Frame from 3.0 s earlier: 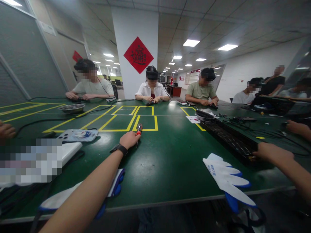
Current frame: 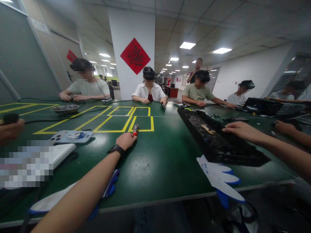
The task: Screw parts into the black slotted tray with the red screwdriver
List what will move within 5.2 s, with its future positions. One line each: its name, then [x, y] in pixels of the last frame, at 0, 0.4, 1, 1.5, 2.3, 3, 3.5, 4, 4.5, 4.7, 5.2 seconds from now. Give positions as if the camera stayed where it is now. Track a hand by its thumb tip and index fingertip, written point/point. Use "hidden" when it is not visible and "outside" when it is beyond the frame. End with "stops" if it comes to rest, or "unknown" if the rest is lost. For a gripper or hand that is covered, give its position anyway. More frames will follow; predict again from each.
black slotted tray: [214, 136] [159, 144] [155, 149] [154, 144] [154, 144] [154, 142] [154, 138] stops
red and black screwdriver: [135, 133] [133, 131] [163, 108] [173, 132] stops
small gold circuit board: [208, 129] [160, 141] [155, 140] [155, 140] [155, 139] [156, 135] [148, 154] [149, 157] stops
left hand: [137, 136]/[134, 141] [135, 134]/[132, 140] [161, 121]/[157, 123] [139, 124]/[140, 123] [142, 128]/[142, 124] [144, 132]/[145, 126] [141, 132]/[144, 126] [142, 133]/[145, 126] [142, 132]/[145, 126] [142, 132]/[142, 123] [142, 130]/[145, 128]
right hand: [216, 131]/[221, 137] [174, 138]/[176, 142] [158, 111]/[157, 116] [173, 134]/[176, 130] [159, 136]/[152, 136] [156, 135]/[155, 135] [154, 154]/[149, 152] [155, 158]/[152, 156] stops

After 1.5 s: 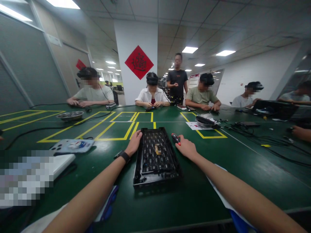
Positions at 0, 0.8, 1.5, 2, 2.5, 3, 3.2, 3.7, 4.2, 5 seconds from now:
small gold circuit board: [157, 150] [158, 150] [158, 146] [149, 170] [150, 173] stops
left hand: [141, 133]/[142, 131] [143, 137]/[144, 132] [145, 141]/[147, 134] [143, 141]/[147, 134] [143, 142]/[147, 135] [144, 142]/[147, 134] [144, 142]/[144, 131] [144, 139]/[147, 137] stops
right hand: [177, 144]/[180, 139] [161, 146]/[154, 146] [158, 146]/[157, 146] [156, 171]/[150, 168] [157, 176]/[153, 172] stops

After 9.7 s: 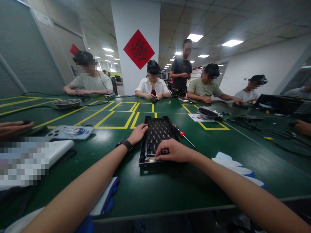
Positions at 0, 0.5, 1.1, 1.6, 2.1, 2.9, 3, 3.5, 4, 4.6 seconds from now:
red and black screwdriver: [182, 134] [182, 134] [182, 134] [182, 134] [182, 134] [182, 134] [182, 134] [182, 134] [182, 134] [174, 108]
tiny screw: hidden hidden hidden [151, 148] [151, 150] [150, 152] [149, 152] [150, 157] hidden hidden
right hand: [159, 160]/[156, 157] [158, 145]/[156, 144] [153, 140]/[154, 141] [155, 150]/[151, 148] [156, 152]/[150, 149] [153, 152]/[150, 151] [153, 153]/[149, 151] [152, 156]/[151, 156] [159, 128]/[158, 130] [172, 111]/[170, 114]

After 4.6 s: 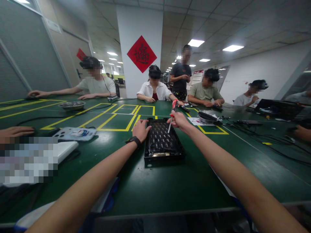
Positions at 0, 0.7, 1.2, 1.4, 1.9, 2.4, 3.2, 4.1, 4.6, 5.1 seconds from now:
red and black screwdriver: [173, 113] [161, 125] stops
left hand: [152, 126]/[149, 122] [159, 148]/[159, 146] [158, 148]/[157, 146] [158, 147]/[158, 147] [158, 148]/[159, 148] [157, 147]/[158, 148] [158, 147]/[157, 146] [157, 147]/[159, 148] [157, 147]/[158, 147] [157, 146]/[157, 145]
right hand: [171, 115]/[170, 118] [164, 129]/[158, 127] [164, 130]/[159, 125] [165, 130]/[159, 125] [164, 131]/[158, 125] [165, 130]/[158, 126] [164, 130]/[160, 126] [165, 130]/[159, 125] [166, 129]/[159, 125] [164, 131]/[158, 127]

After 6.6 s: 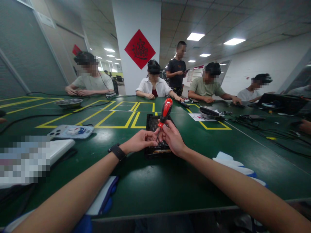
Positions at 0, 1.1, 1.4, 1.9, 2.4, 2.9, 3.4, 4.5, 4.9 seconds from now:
red and black screwdriver: [161, 122] [164, 124] [164, 124] [163, 122] [164, 122] [164, 122] [164, 122] [182, 126] [182, 126]
left hand: [158, 145]/[158, 144] [159, 143]/[159, 143] [158, 142]/[160, 142] [158, 143]/[158, 143] [159, 145]/[157, 143] [160, 144]/[159, 141] [157, 137]/[159, 140] [148, 130]/[151, 123] [149, 130]/[152, 123]
right hand: [165, 126]/[160, 121] [166, 125]/[163, 122] [167, 125]/[162, 121] [167, 124]/[161, 121] [166, 125]/[163, 123] [166, 125]/[163, 122] [168, 123]/[164, 122] [160, 138]/[161, 137] [166, 140]/[165, 137]

